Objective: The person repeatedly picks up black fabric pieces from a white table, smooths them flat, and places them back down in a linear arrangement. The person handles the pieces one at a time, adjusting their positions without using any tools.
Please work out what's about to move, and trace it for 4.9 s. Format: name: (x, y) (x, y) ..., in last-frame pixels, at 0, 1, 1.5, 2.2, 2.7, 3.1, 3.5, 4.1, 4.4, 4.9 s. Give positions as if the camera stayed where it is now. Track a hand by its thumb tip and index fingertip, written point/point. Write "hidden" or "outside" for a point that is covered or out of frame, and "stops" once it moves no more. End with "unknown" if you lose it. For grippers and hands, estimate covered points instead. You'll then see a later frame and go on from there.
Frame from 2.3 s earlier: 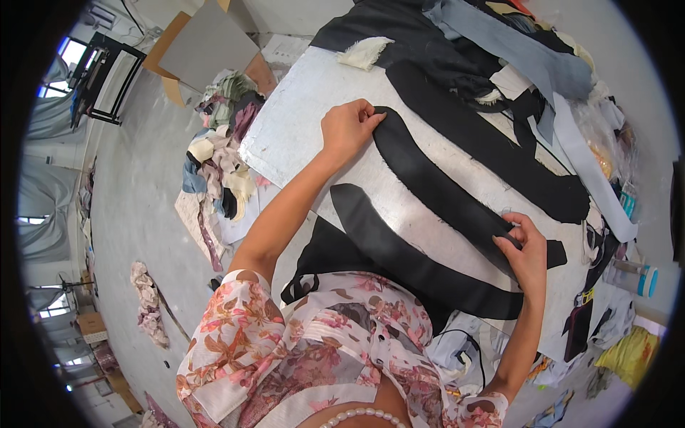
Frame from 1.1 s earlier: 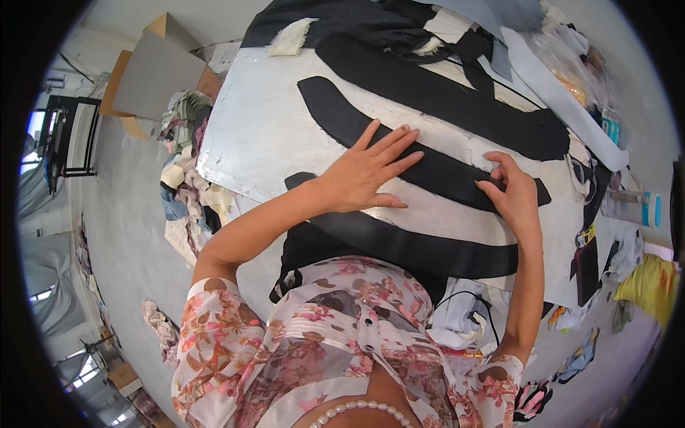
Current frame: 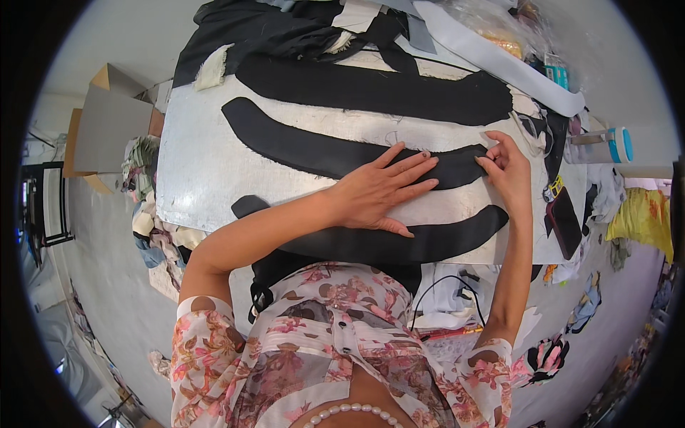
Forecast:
sheer black interfacing strip: (351, 158) (335, 162) (335, 162) (335, 162) (335, 162) (335, 162) hidden hidden hidden hidden
curved black fabric strip: (377, 91) (377, 91) (377, 91) (362, 81) (358, 81) (341, 186) (327, 172) (326, 164) (328, 167) (342, 163)
left hand: (408, 240)/(435, 180) (415, 236)/(433, 181) (398, 217)/(405, 185) (248, 72)/(267, 77) (257, 40)/(268, 47) (258, 128)/(260, 128) (242, 117)/(243, 123) (263, 124)/(258, 99) (276, 141)/(276, 109) (296, 164)/(294, 123)
right hand: (478, 161)/(485, 137) (486, 138)/(484, 149) (288, 82)/(296, 73) (269, 73)/(267, 66) (443, 92)/(441, 77) (452, 221)/(465, 207) (405, 195)/(414, 181) (396, 179)/(405, 163) (393, 187)/(402, 169) (406, 166)/(412, 150)

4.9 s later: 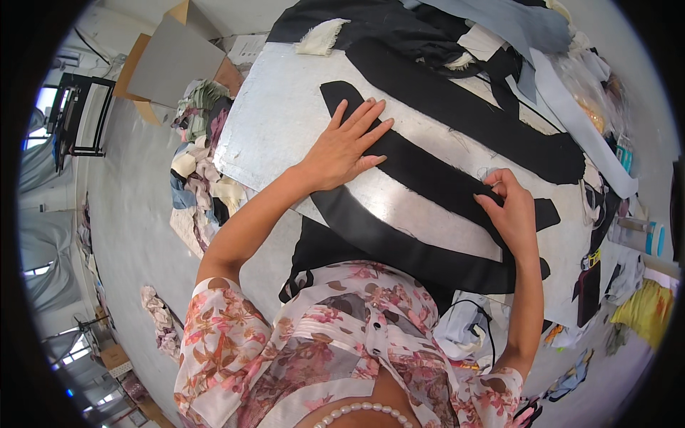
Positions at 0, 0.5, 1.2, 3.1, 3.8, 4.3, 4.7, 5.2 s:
curved black fabric strip: (431, 177) (438, 183) (429, 173) (444, 181) stops
sheer black interfacing strip: (410, 254) (410, 254) (410, 254) (402, 254) (447, 238) (412, 234) (504, 208) (497, 205)
left hand: (383, 161)/(392, 121) (419, 216)/(442, 169) (451, 251)/(485, 208) (348, 199)/(349, 164) (365, 221)/(380, 205) (381, 164)/(390, 157) (440, 126)/(441, 123) (418, 146)/(418, 144)
right hand: (482, 197)/(492, 185) (482, 199)/(494, 183) (521, 215)/(530, 197) (370, 206)/(372, 208) (450, 179)/(449, 173) (409, 229)/(419, 156) (562, 274)/(574, 238) (567, 261)/(574, 238)

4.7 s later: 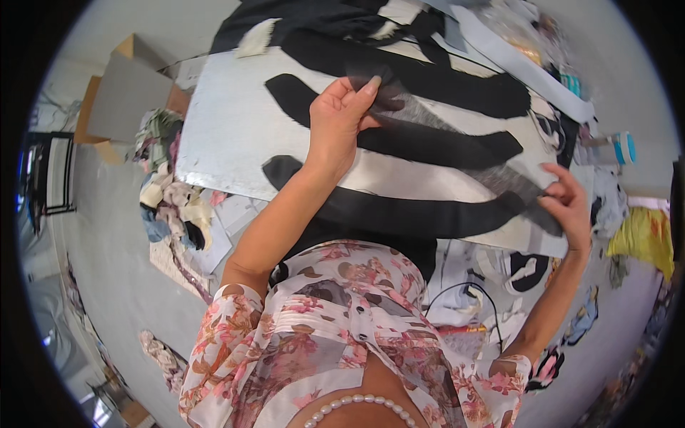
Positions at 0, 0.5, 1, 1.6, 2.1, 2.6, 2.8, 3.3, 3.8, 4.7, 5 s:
sheer black interfacing strip: (458, 153) (452, 156) (428, 155) (377, 143) (384, 144) (390, 146) (390, 148) (377, 143) stops
left hand: (371, 82)/(373, 82) (359, 111)/(360, 110) (329, 102)/(332, 103) (287, 91)/(277, 98) (314, 108)/(312, 81) (347, 146)/(352, 107) (367, 168)/(374, 120) (401, 196)/(422, 145) (400, 198)/(423, 148) (356, 158)/(362, 143) (301, 74)/(310, 74)
right hand: (537, 203)/(538, 166) (538, 192)/(539, 168) (531, 207)/(533, 187) (464, 165)/(466, 149) (464, 156)/(466, 140) (463, 154)/(467, 133) (463, 154)/(468, 132) (482, 153)/(488, 131) (504, 153)/(511, 134) (317, 49)/(321, 45) (325, 41)/(326, 39)

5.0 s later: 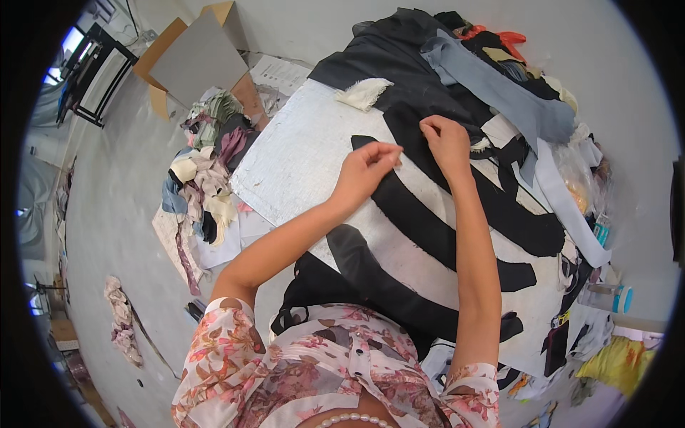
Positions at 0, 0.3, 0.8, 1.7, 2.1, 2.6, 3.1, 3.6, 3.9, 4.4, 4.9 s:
curved black fabric strip: (482, 190) (488, 195) (490, 184) (419, 231) (420, 226) (430, 234) (434, 238) (437, 240) (432, 231) (433, 230) (441, 235)
left hand: (398, 156)/(401, 156) (411, 115)/(415, 122) (450, 112)/(448, 111) (365, 145)/(357, 153) (365, 144)/(355, 137) unknown
right hand: (423, 126)/(424, 123) (426, 134)/(426, 117) (537, 229)/(542, 218) (471, 279)/(483, 274) (472, 268)/(483, 264) (479, 257)/(488, 252) (477, 265)/(490, 252) (489, 265)/(502, 252) (491, 268)/(503, 255) (496, 265)/(509, 254) (516, 273)/(527, 260)

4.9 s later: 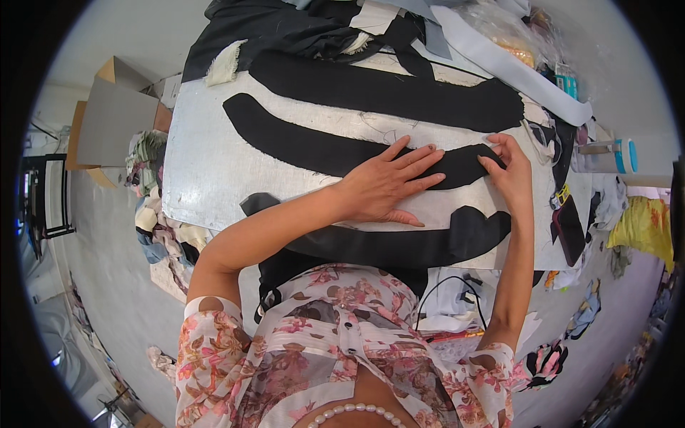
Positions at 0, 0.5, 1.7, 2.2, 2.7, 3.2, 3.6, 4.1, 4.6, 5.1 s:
sheer black interfacing strip: (372, 246) (372, 246) (384, 233) (386, 226) (373, 215) (475, 188) (353, 171) (346, 157) (359, 159) (359, 156)
left hand: (419, 228)/(440, 174) (429, 224)/(450, 172) (278, 206)/(272, 171) (314, 199)/(372, 198) (286, 152)/(297, 141) (359, 134)/(365, 130) (258, 124)/(258, 130) (259, 112)/(247, 110) (312, 154)/(302, 112) (338, 189)/(332, 130)
right hand: (481, 160)/(487, 141) (506, 136)/(505, 136) (376, 167)/(374, 163) (368, 193)/(358, 188) (371, 214)/(352, 168) (564, 234)/(572, 198) (442, 191)/(436, 162) (426, 174)/(421, 146) (426, 165)/(425, 135) (433, 160)/(435, 133)

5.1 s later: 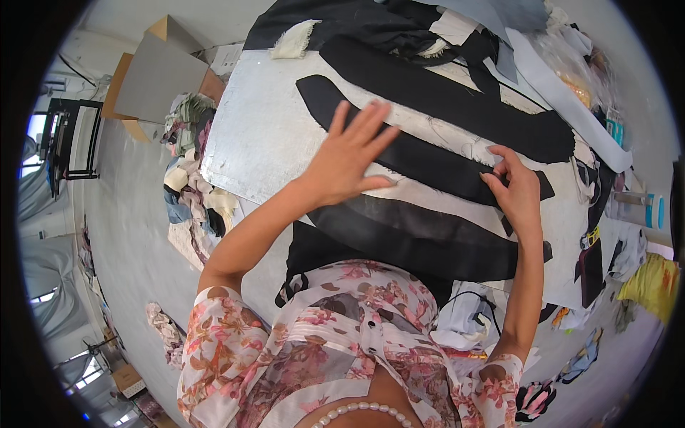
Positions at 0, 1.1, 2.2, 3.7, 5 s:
curved black fabric strip: (446, 100) (446, 100) (460, 100) (435, 197) (415, 164)
left hand: (392, 187)/(396, 127) (453, 243)/(487, 194) (415, 182)/(418, 167) (341, 100)/(341, 109) (347, 119)/(346, 89)
right hand: (485, 178)/(492, 152) (528, 193)/(539, 168) (356, 63)/(366, 55) (516, 236)/(528, 220) (462, 176)/(472, 162)

